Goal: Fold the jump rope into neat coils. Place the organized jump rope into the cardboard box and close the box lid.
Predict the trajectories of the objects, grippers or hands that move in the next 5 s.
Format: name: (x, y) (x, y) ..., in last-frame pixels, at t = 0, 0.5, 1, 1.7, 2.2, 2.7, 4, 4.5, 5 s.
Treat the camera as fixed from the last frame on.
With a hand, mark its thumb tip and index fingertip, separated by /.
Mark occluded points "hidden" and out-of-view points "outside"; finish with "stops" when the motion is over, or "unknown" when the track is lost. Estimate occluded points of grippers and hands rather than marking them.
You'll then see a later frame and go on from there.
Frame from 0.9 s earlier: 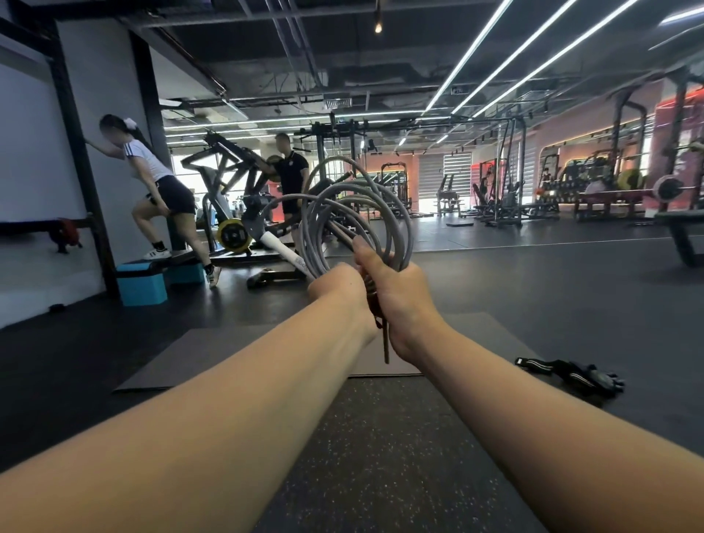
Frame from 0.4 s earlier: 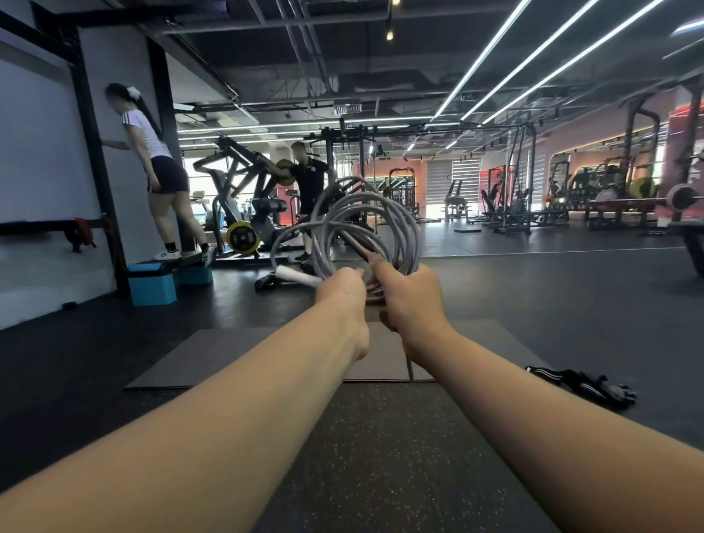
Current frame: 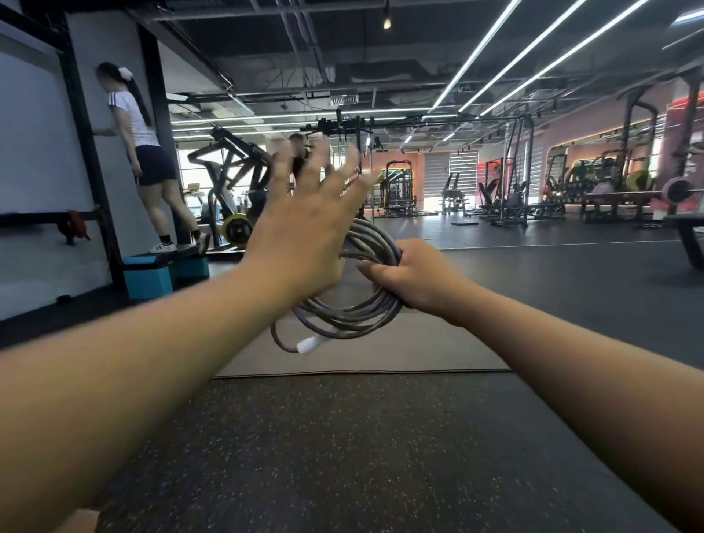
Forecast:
gray jump rope with white handle: (350, 286) (349, 306) (344, 318) (327, 317) outside outside outside outside outside
brown cardboard box: (79, 523) (79, 523) (79, 523) (79, 523) (79, 523) (79, 523) (79, 523) (79, 523) outside
left hand: (347, 255)/(361, 183) (355, 278)/(360, 268) (362, 241)/(357, 291) (318, 287)/(320, 282) outside outside outside unknown
right hand: (359, 268)/(378, 282) (360, 272)/(370, 278) (348, 278)/(363, 280) (342, 283)/(359, 295) outside outside outside outside/(22, 469) outside

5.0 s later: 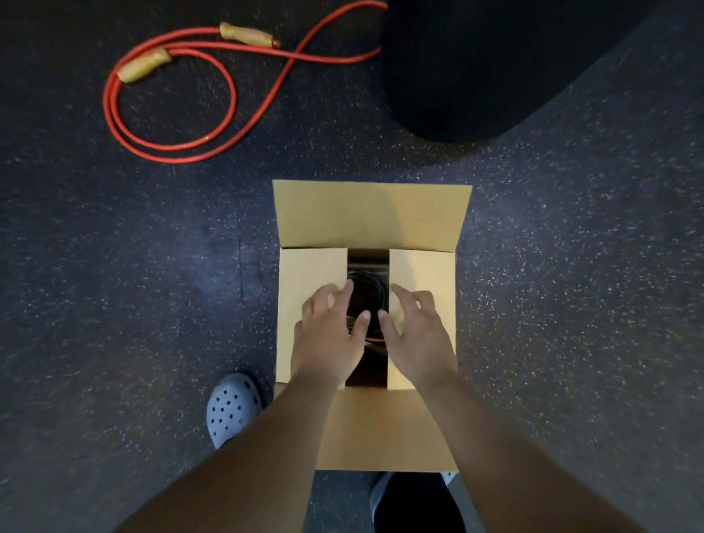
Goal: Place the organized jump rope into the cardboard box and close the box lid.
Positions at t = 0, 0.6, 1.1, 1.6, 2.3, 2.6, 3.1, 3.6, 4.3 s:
left hand: (366, 309)/(347, 277) (374, 343)/(350, 287) (365, 404)/(392, 344) (351, 453)/(398, 391) (358, 393)/(342, 292) (362, 339)/(328, 260) (377, 382)/(355, 311) (353, 306)/(341, 282) (348, 302)/(337, 266)
right hand: (382, 308)/(393, 281) (376, 280)/(381, 256) (354, 221)/(373, 194) (355, 264)/(371, 243) (390, 264)/(370, 243) (381, 321)/(368, 304) (372, 339)/(372, 303) (391, 310)/(401, 285) (392, 310)/(395, 276)

